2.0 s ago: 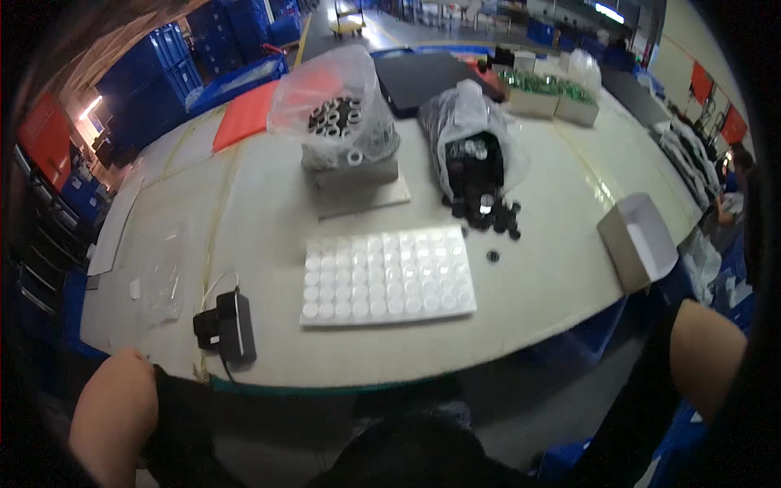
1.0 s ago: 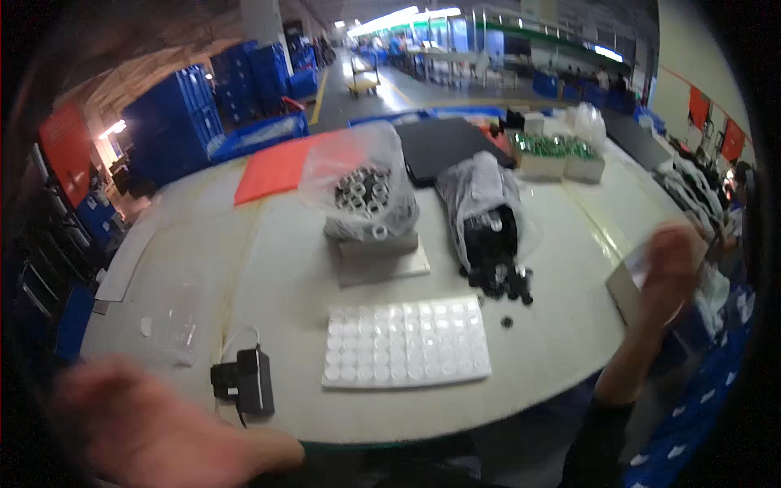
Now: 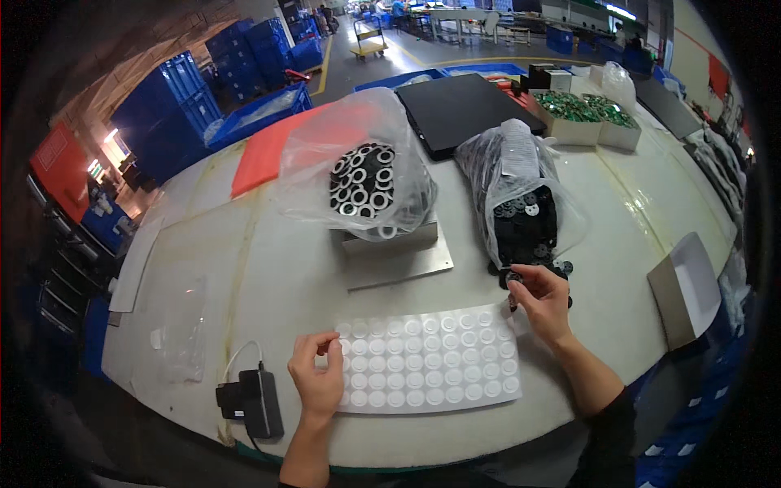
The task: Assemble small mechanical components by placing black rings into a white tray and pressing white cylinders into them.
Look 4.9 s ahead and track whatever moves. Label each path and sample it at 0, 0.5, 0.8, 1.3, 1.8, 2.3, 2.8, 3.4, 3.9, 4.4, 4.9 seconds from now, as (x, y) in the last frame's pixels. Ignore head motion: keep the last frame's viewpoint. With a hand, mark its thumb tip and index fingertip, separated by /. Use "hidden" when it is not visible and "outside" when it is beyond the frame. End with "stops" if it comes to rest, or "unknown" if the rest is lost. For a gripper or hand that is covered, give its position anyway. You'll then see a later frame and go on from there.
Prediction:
white sticker sheet: (426, 360) (428, 360) (411, 356) (407, 358) (411, 362) (410, 370) (417, 367) stops
small black disc: (511, 278) (494, 290) (477, 287) (494, 296) (475, 297) (490, 305) (474, 322) (462, 330) (441, 346) (437, 353) (443, 367)
white ring sticker: hidden hidden hidden hidden hidden hidden hidden (380, 338) (441, 347) (438, 354) (443, 366)
left hand: (338, 345)/(337, 339) (411, 417)/(405, 373) (389, 409)/(381, 367) (342, 397)/(318, 377) (358, 413)/(335, 400) (346, 374)/(339, 365) (357, 346)/(353, 346) (368, 338)/(371, 333) (430, 352)/(429, 344) (429, 359)/(426, 351) (437, 368)/(439, 357)
right hand: (511, 286)/(513, 269) (494, 296)/(496, 279) (476, 293)/(480, 277) (495, 304)/(495, 285) (482, 294)/(477, 290) (498, 302)/(496, 295) (479, 322)/(481, 316) (471, 331)/(467, 325) (457, 350)/(450, 340) (452, 360)/(445, 347) (451, 370)/(448, 358)

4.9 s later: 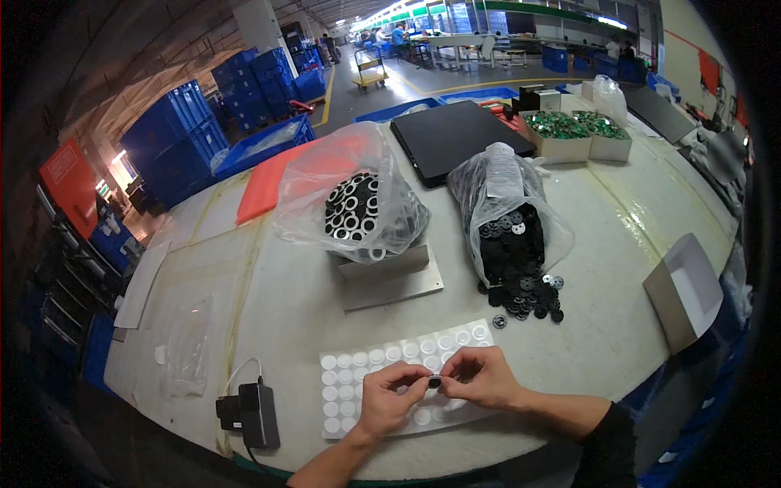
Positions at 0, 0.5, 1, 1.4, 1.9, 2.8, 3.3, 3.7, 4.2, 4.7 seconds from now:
left hand: (428, 382)/(430, 372) (433, 385)/(429, 371) (437, 385)/(439, 376) (427, 374)/(435, 371) (425, 379)/(430, 370) (350, 176)/(331, 161) (296, 192)/(284, 197) (301, 185)/(292, 191) (312, 193)/(306, 193) (293, 178)/(291, 179)
right hand: (442, 383)/(439, 372) (449, 368)/(444, 358) (449, 378)/(452, 379) (443, 377)/(441, 377) (439, 370)/(437, 373) (499, 304)/(501, 317) (454, 282)/(431, 245) (445, 198)/(439, 198) (384, 170)/(428, 147) (407, 128)/(408, 111)

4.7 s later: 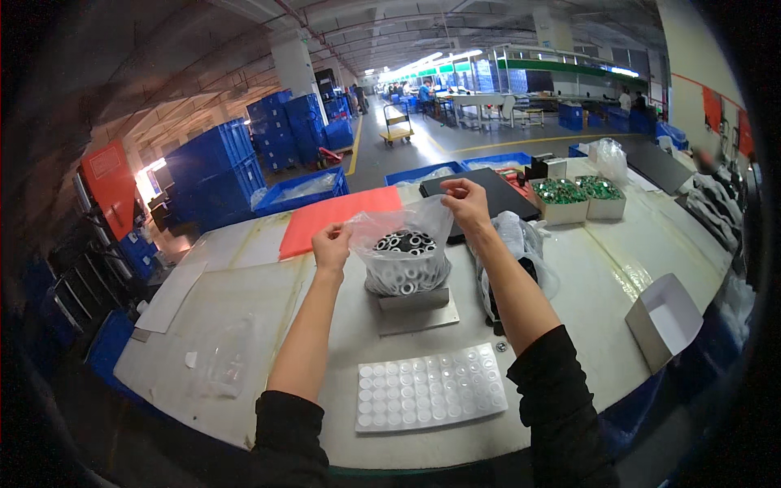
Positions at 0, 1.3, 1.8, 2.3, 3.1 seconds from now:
small black disc: (502, 348) (511, 354) (516, 344) (461, 362) (445, 379)
white ring sticker: (364, 422) (368, 425) (367, 425) (350, 404) (446, 382)
left hand: (351, 227)/(348, 227) (371, 429)/(365, 422) (369, 435)/(368, 429) (347, 407)/(347, 404) (441, 381)/(440, 374)
right hand: (442, 198)/(443, 184) (514, 360)/(519, 348) (514, 347)/(520, 342) (470, 364)/(469, 360) (455, 383)/(449, 379)

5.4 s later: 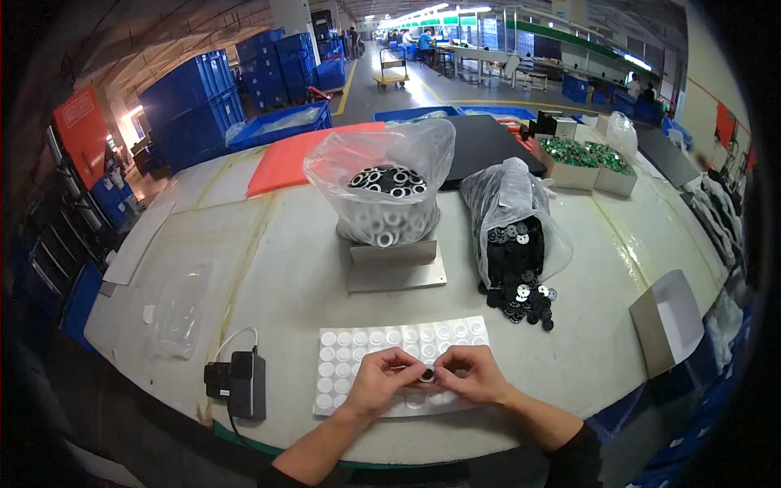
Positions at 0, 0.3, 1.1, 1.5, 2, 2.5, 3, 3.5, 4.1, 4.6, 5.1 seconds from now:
small black disc: (427, 375) (426, 375) (403, 357) hidden hidden hidden hidden hidden hidden hidden hidden
small black disc: hidden hidden (545, 328) (535, 320) (451, 338) (455, 346) (441, 354) (438, 356) (443, 371) (443, 366) (444, 374)
white ring sticker: (427, 375) (426, 375) (403, 357) hidden hidden hidden hidden hidden hidden hidden hidden
white ring sticker: hidden hidden hidden hidden (328, 386) (311, 370) (435, 355) (438, 356) (443, 371) (443, 366) (429, 346)
left hand: (420, 370)/(422, 362) (420, 378)/(421, 367) (399, 361)/(399, 342) (351, 196)/(337, 180) (331, 390)/(324, 382) (306, 372)/(308, 372) (424, 358)/(424, 353) (430, 357)/(427, 352) (434, 368)/(438, 360) (437, 369)/(440, 360) (444, 380)/(442, 375)
right hand: (438, 372)/(435, 371) (436, 366)/(438, 366) (546, 335)/(554, 332) (538, 325)/(544, 323) (456, 339)/(454, 332) (462, 348)/(460, 343) (453, 356)/(446, 354) (448, 365)/(442, 358) (449, 372)/(445, 369) (451, 366)/(451, 367) (450, 368)/(459, 370)

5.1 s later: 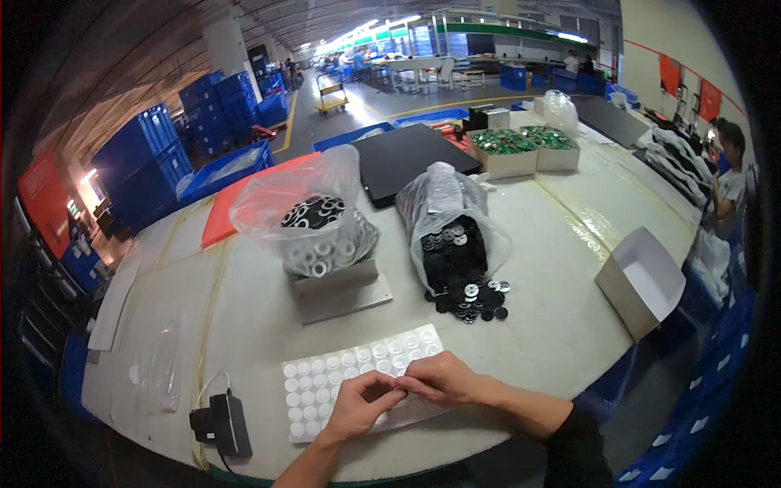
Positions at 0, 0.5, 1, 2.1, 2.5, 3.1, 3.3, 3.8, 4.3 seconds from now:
small black disc: (400, 387) (347, 342) hidden hidden hidden hidden hidden hidden hidden
small black disc: hidden (509, 311) (507, 298) (383, 360) (382, 373) (382, 373) (384, 375) (388, 386) (389, 377)
white ring sticker: (374, 363) (347, 342) hidden hidden hidden hidden hidden hidden hidden
white ring sticker: hidden hidden hidden (284, 394) (355, 369) (382, 374) (384, 375) (388, 386) (389, 377)
left hand: (401, 393)/(399, 388) (341, 345)/(339, 340) (272, 254)/(266, 245) (282, 395)/(278, 394) (347, 372)/(347, 367) (375, 375)/(372, 369) (374, 377)/(374, 369) (382, 387)/(383, 377) (383, 382)/(384, 372)
right hand: (404, 381)/(415, 380) (505, 320)/(515, 309) (509, 304)/(517, 296) (391, 362)/(389, 360) (391, 373)/(387, 371) (392, 378)/(386, 373) (392, 377)/(389, 375) (395, 385)/(397, 384) (391, 384)/(392, 379)

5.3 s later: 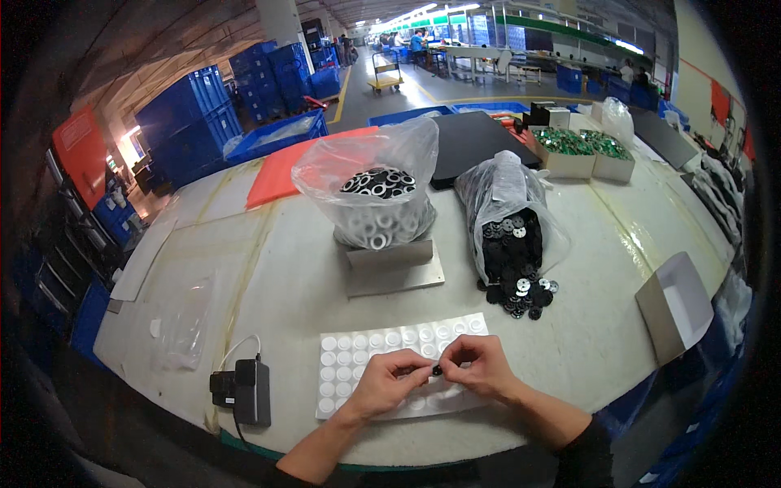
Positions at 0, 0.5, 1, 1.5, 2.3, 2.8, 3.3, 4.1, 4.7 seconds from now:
small black disc: (437, 370) (429, 383) (395, 338) hidden hidden hidden hidden hidden hidden
small black disc: hidden hidden hidden (534, 307) (459, 349) (454, 349) (443, 349) (446, 354) (446, 362)
white ring sticker: (437, 370) (429, 383) (395, 338) hidden hidden hidden hidden hidden hidden
white ring sticker: hidden hidden hidden hidden (330, 358) (318, 348) (432, 349) (446, 355) (446, 362)
left hand: (428, 370)/(434, 363) (427, 371)/(427, 371) (385, 335)/(388, 330) (347, 170)/(344, 168) (335, 364)/(325, 356) (315, 353)/(315, 355) (425, 350)/(425, 344) (438, 360)/(438, 349) (442, 367)/(445, 357)
right hand: (445, 354)/(447, 360) (437, 376)/(434, 377) (532, 317)/(546, 312) (532, 313)/(543, 305) (460, 354)/(462, 347) (457, 351)/(459, 347) (455, 350)/(448, 351) (454, 357)/(450, 356) (453, 364)/(452, 362)

